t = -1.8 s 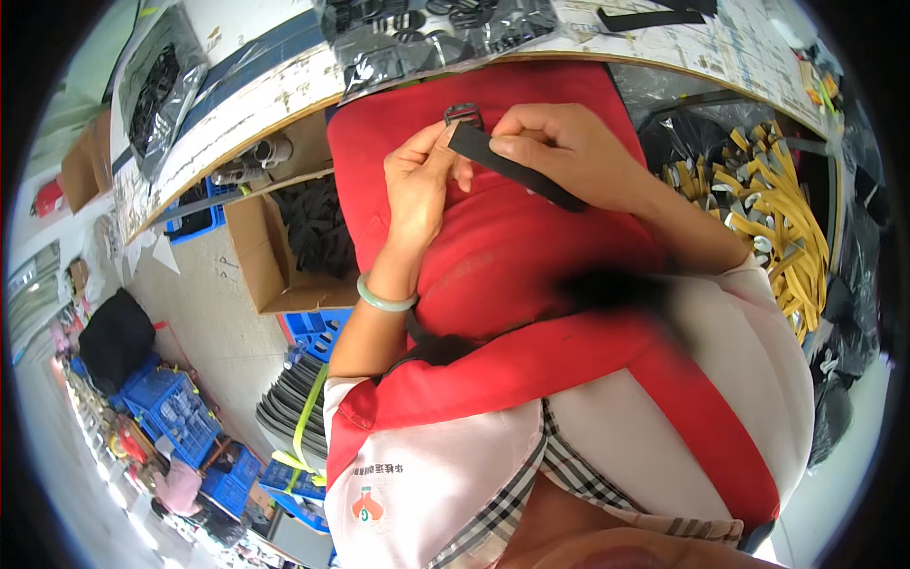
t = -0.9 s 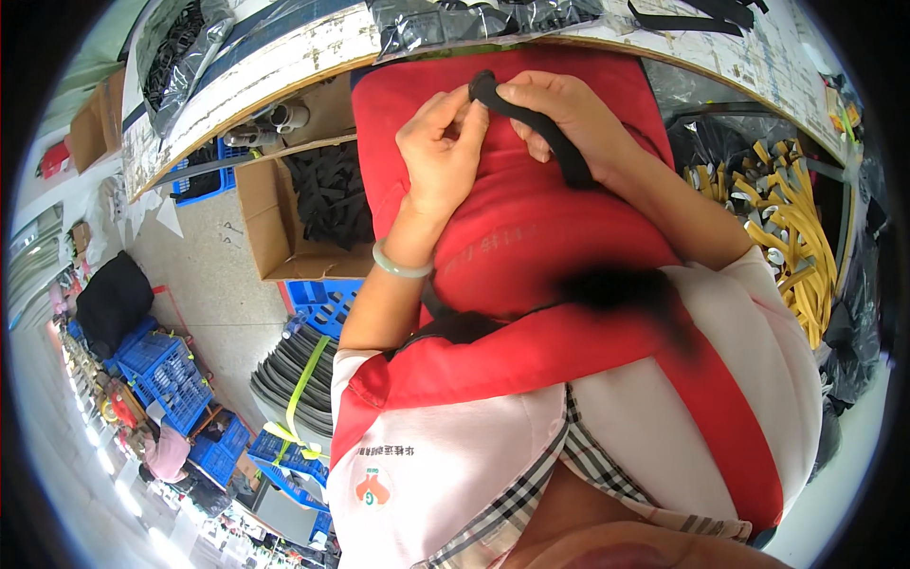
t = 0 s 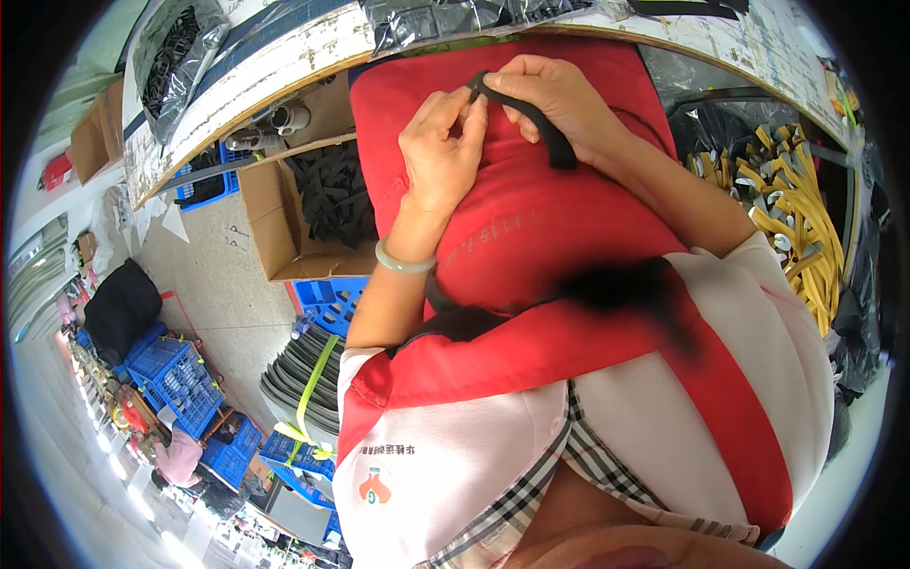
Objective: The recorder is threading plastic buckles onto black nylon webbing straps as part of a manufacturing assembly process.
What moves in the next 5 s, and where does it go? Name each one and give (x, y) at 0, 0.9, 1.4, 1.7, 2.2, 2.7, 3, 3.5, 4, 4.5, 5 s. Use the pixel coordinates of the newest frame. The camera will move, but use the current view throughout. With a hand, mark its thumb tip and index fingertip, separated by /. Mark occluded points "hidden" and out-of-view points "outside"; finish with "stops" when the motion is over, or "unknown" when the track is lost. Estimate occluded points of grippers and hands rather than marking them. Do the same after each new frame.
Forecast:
black webbing strap: (552, 135) (499, 114) (465, 130) (379, 157) hidden hidden hidden hidden hidden hidden hidden
black plastic buckle: (478, 85) (476, 92) (458, 126) hidden hidden hidden hidden hidden hidden hidden hidden
clear plastic bag of buckles: (469, 16) (469, 16) (469, 16) (469, 16) (469, 16) outside outside outside outside outside outside
left hand: (480, 103)/(475, 91) (470, 91)/(473, 83) (449, 134)/(450, 121) (289, 222)/(280, 203) outside outside outside outside outside outside outside
right hand: (495, 76)/(496, 91) (500, 98)/(499, 90) (467, 110)/(470, 123) (452, 83)/(453, 96) outside outside outside unknown

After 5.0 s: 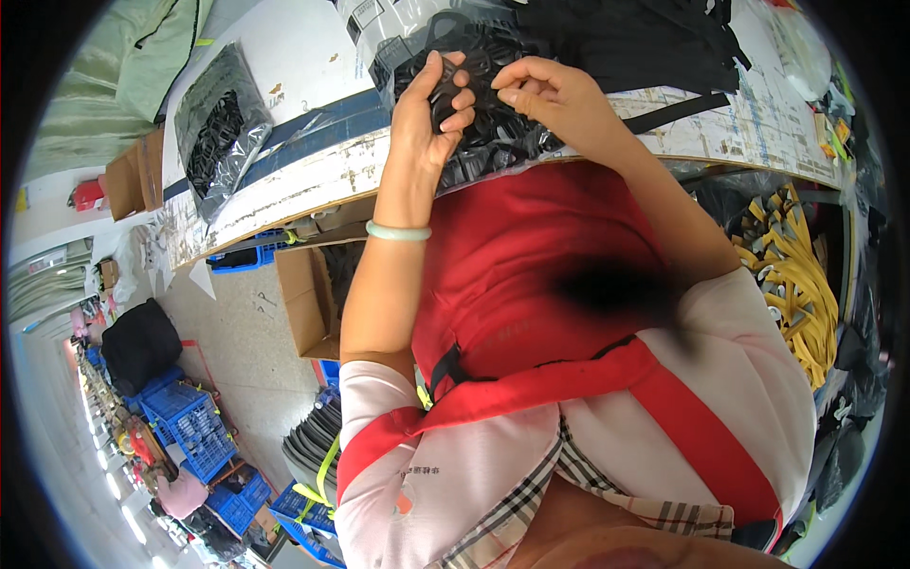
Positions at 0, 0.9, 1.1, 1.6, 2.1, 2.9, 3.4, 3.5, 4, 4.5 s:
handful of black buckles: (445, 102) (494, 256) (488, 249) (483, 223) (477, 232) (478, 240) (482, 256) (481, 258) (464, 241) (458, 250)
black webbing strap: (678, 110) (678, 110) (678, 110) (577, 265) (569, 260) (557, 258) (500, 226) (513, 239) (508, 239) (492, 249)
black plastic buckle: hidden (526, 224) (515, 204) (516, 192) (507, 194) (507, 200) (504, 220) (503, 209) (499, 211) (492, 224)
left hand: (428, 55)/(458, 61) (514, 221)/(529, 228) (501, 214)/(507, 220) (514, 211)/(515, 201) (508, 210)/(503, 198) (504, 218)/(503, 207) (496, 215)/(501, 209) (495, 216)/(497, 207) (495, 221)/(492, 211) (488, 232)/(486, 221)
right hand: (507, 99)/(499, 90) (538, 226)/(527, 216) (593, 174)/(589, 154) (551, 222)/(544, 233) (540, 201)/(539, 224) (527, 197)/(520, 208) (526, 237)/(515, 228) (532, 227)/(520, 223) (520, 219)/(523, 201) (507, 221)/(501, 213)

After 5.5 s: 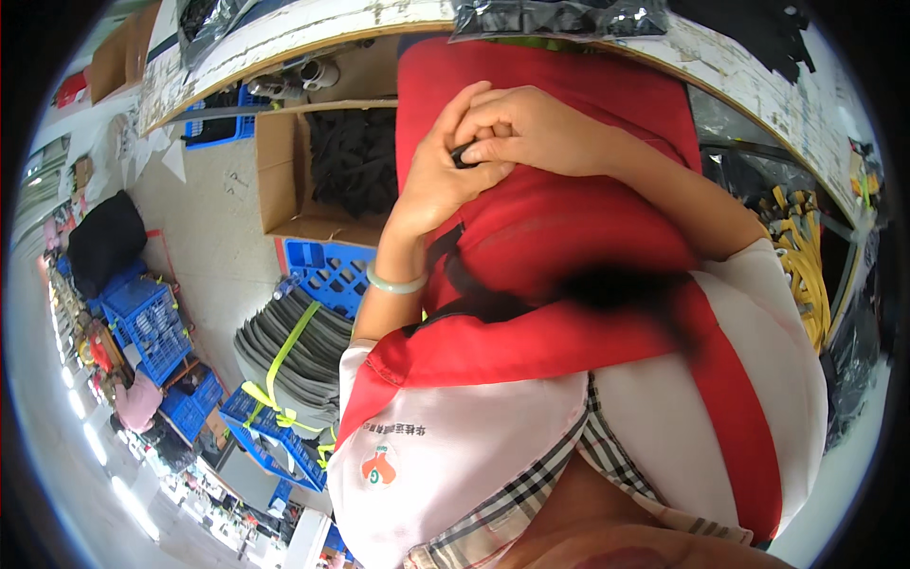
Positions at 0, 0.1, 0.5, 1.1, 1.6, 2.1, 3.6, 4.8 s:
handful of black buckles: (464, 155) (476, 126) (500, 152) (528, 125) (509, 95) (513, 104) (500, 99) hidden
black webbing strap: hidden hidden hidden hidden (596, 126) (593, 131) (561, 105) hidden
black plastic buckle: hidden hidden (525, 120) (553, 90) (551, 67) (547, 68) (550, 78) hidden
left hand: (512, 163)/(490, 89) (517, 145)/(502, 82) (517, 102)/(535, 137) (545, 79)/(560, 94) (545, 86)/(551, 75) (543, 88)/(543, 69) (538, 85)/(538, 79) (366, 160)/(360, 124)
right hand: (480, 156)/(466, 148) (496, 123)/(488, 122) (547, 116)/(533, 106) (679, 14)/outside (577, 86)/(569, 96) (579, 67)/(572, 83) (565, 93)/(569, 78) (460, 149)/(450, 146)

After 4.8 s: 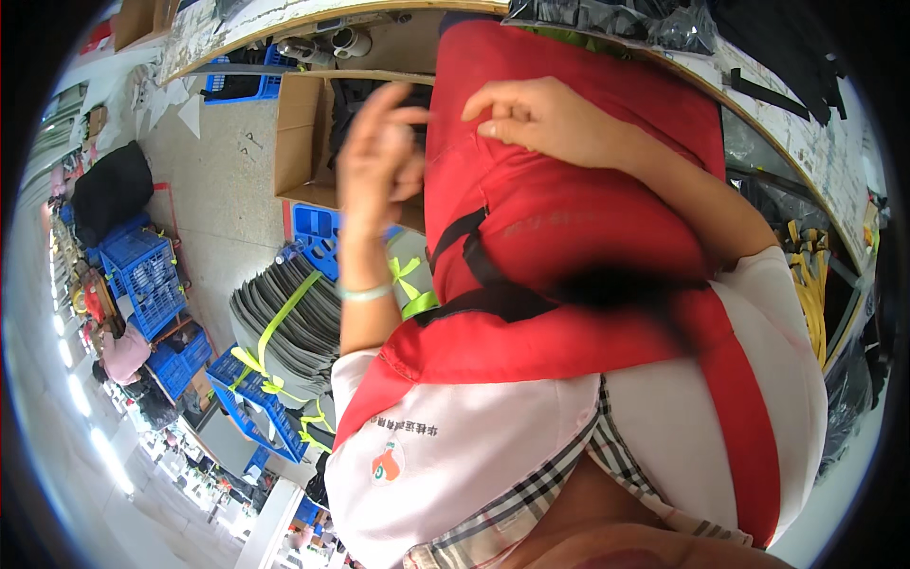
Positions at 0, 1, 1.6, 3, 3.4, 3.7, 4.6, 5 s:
handful of black buckles: hidden hidden (560, 123) (555, 106) (557, 110) (541, 121) (526, 99) (308, 198)
black webbing strap: (769, 95) (769, 95) (660, 163) (634, 152) (629, 153) (603, 137) (577, 112) (444, 109)
black plastic buckle: hidden (603, 134) (589, 78) (592, 82) (594, 81) (583, 85) (580, 96) (334, 146)
left hand: (397, 128)/(394, 92) (597, 133)/(606, 124) (582, 84)/(591, 95) (586, 96)/(587, 85) (589, 100)/(591, 87) (572, 86)/(578, 95) (569, 96)/(574, 88) (311, 149)/(299, 111)
right hand: (493, 131)/(482, 126) (616, 140)/(602, 146) (646, 103)/(634, 109) (623, 87)/(612, 96) (615, 82)/(601, 92) (610, 86)/(593, 85) (597, 90)/(586, 101) (549, 88)/(544, 95)

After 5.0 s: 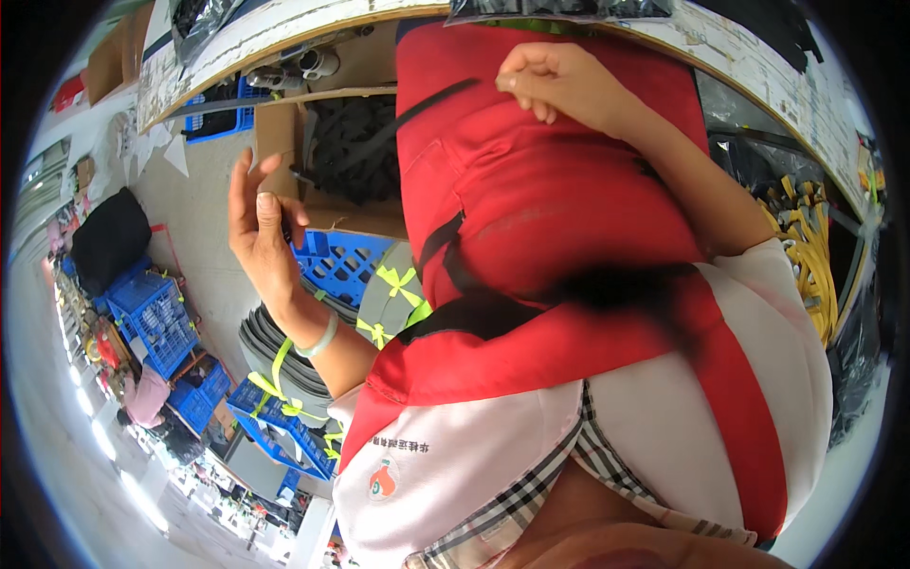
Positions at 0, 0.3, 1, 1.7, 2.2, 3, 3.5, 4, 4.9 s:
handful of black buckles: (286, 228) (455, 140) hidden hidden hidden (504, 85) (507, 106) hidden hidden
black webbing strap: hidden hidden hidden (712, 58) (742, 69) (612, 102) (579, 104) (557, 86) (539, 82)
black plastic buckle: hidden hidden (513, 78) (539, 82) (556, 71) (546, 50) (539, 59) (538, 53) (521, 101)
left hand: (280, 181)/(265, 145) (466, 102)/(468, 62) (518, 85)/(524, 76) (538, 85)/(543, 83) (548, 70)/(556, 72) (541, 67)/(538, 53) (526, 60)/(537, 64) (530, 60)/(531, 51) (497, 103)/(504, 95)
right hand: (504, 80)/(501, 88) (473, 122)/(465, 124) outside (725, 42)/(732, 31) (683, 69)/(682, 61) (576, 46)/(560, 56) (561, 55)/(550, 57) (558, 81)/(579, 101) (555, 58)/(559, 75)

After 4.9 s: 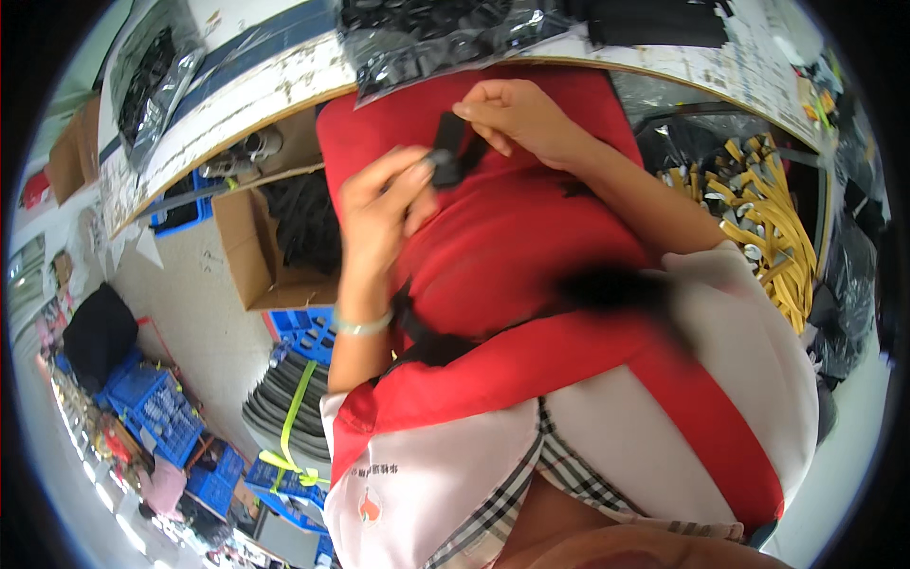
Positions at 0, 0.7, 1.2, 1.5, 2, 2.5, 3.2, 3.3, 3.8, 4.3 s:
black webbing strap: hidden hidden hidden hidden hidden (513, 153) (503, 151) (492, 146) (475, 138) (468, 135)
black plastic buckle: hidden (364, 187) (440, 145) (442, 144) (447, 133) (451, 123) stops
left hand: (418, 175)/(424, 164) (368, 208)/(356, 166) (434, 147)/(449, 146) (426, 146)/(442, 147) (437, 142)/(451, 136) (453, 144)/(451, 126) (456, 140)/(454, 128) (454, 141)/(451, 130) (440, 125)/(447, 118) (450, 134)/(448, 118)
right hand: (465, 114)/(473, 128) (628, 14)/(616, 5) outside outside (608, 3)/outside (480, 118)/(481, 137) (473, 111)/(468, 125) (470, 113)/(461, 125) (485, 127)/(476, 119) (473, 116)/(469, 113)

